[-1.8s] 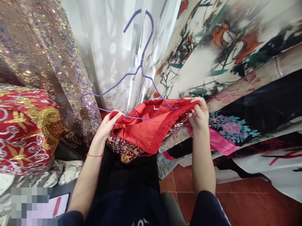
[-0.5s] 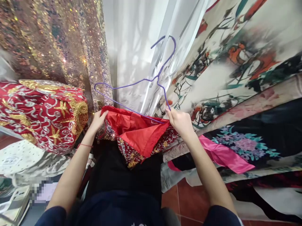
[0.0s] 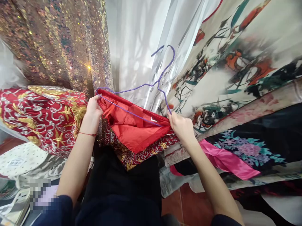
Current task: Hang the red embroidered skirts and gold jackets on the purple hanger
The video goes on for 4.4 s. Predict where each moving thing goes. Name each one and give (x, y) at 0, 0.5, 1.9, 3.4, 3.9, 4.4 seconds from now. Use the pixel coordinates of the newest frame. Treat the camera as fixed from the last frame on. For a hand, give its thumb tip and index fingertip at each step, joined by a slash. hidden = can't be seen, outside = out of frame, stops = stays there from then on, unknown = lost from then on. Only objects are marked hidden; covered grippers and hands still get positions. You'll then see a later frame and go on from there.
red embroidered skirt: (134, 134) (136, 132) (142, 136) (138, 139) (145, 137) (150, 133)
right hand: (167, 115)/(172, 121) (170, 119)/(175, 126) (177, 120)/(184, 130) (152, 184)/(153, 167) (197, 150)/(196, 151) (214, 132)/(206, 131)

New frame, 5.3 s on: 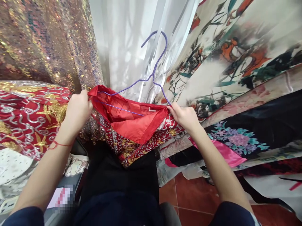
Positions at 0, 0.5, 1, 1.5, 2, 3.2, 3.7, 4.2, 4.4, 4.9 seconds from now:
red embroidered skirt: (130, 129) (138, 126) (130, 125) (132, 127) (129, 128) (132, 131) (137, 129) (136, 128) stops
left hand: (90, 99)/(90, 97) (135, 110)/(131, 120) (104, 84)/(108, 89) (107, 101)/(108, 96) (105, 99)/(105, 97) (111, 101)/(105, 89) (107, 94)/(111, 96) (125, 100)/(118, 101) stops
right hand: (168, 107)/(171, 111) (169, 110)/(174, 115) (175, 105)/(171, 105) (151, 116)/(151, 107) (124, 99)/(122, 101) (131, 101)/(135, 98) (161, 104)/(157, 105) (155, 102)/(149, 104) (162, 109)/(164, 106) (179, 95)/(193, 105)

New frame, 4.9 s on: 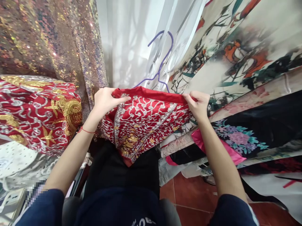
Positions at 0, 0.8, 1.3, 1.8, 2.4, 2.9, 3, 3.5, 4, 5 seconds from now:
red embroidered skirt: (139, 122) (133, 116) (122, 112) (126, 112) (127, 110) (130, 111) (129, 111) (138, 111) (137, 111) (135, 109)
left hand: (127, 98)/(121, 99) (127, 99)/(126, 101) (126, 98)/(130, 100) (119, 99)/(125, 98) (124, 85)/(123, 85) (126, 92)/(129, 90) (127, 91)/(128, 92) (128, 91)/(132, 92) (128, 92)/(130, 92) (128, 91)/(128, 92)
right hand: (182, 93)/(195, 103) (175, 97)/(178, 105) (126, 98)/(134, 86) (132, 89)/(128, 90) (129, 83)/(126, 85) (126, 78)/(124, 77) (126, 80)/(125, 78) (112, 118)/(116, 122) (112, 116)/(112, 122) (112, 115)/(109, 119)

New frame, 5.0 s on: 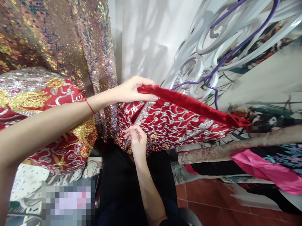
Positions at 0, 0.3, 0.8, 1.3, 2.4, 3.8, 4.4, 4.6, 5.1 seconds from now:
red embroidered skirt: (164, 122) (164, 123) (164, 124) (166, 127) (170, 131) (165, 133) (171, 141) (170, 135) (166, 133)
left hand: (157, 100)/(155, 99) (158, 100)/(155, 98) (154, 102)/(152, 94) (127, 145)/(126, 142) (135, 143)/(135, 147) (130, 88)/(126, 99) (118, 84)/(118, 93) (100, 95)/(104, 97) (128, 95)/(126, 104)
right hand: (131, 127)/(127, 132) (131, 126)/(130, 135) (131, 125)/(128, 130) (131, 133)/(129, 138) (137, 135)/(131, 140) (240, 131)/(231, 121) (253, 116)/(241, 117) (267, 100)/(251, 97) (236, 104)/(232, 95)

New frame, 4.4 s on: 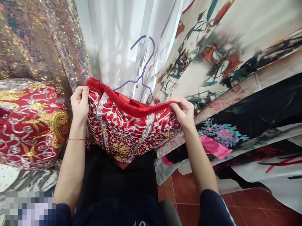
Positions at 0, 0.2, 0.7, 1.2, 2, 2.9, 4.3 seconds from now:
red embroidered skirt: (128, 126) (126, 121) (127, 122) (130, 126) (132, 126) (132, 127) (135, 121)
left hand: (86, 86)/(89, 94) (69, 91)/(76, 96) (94, 93)/(95, 101) (94, 100)/(96, 107) (100, 120)/(89, 115) (102, 125)/(99, 129) (100, 137)/(110, 136)
right hand: (171, 102)/(167, 104) (178, 93)/(175, 93) (170, 98)/(170, 93) (106, 114)/(103, 111) (106, 116)/(106, 119) (104, 124)/(105, 129) (110, 151)/(102, 150)

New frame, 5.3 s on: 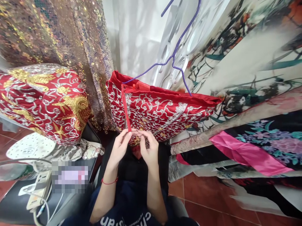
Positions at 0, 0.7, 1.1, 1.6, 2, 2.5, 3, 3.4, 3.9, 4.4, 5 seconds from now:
left hand: (133, 132)/(136, 131) (110, 126)/(117, 130) (122, 128)/(121, 127) (127, 131)/(126, 128) (125, 133)/(125, 131) (127, 133)/(127, 131) (125, 131)/(125, 127) (118, 131)/(118, 132) (120, 137)/(121, 130) (114, 130)/(119, 127) unknown
right hand: (142, 138)/(136, 133) (150, 132)/(147, 129) (137, 133)/(137, 132) (134, 139)/(133, 133) (125, 131)/(126, 131) (131, 134)/(131, 137) (128, 137)/(128, 137) (123, 142)/(125, 142) (130, 137)/(130, 138) (132, 134)/(132, 134) (176, 122)/(176, 123)

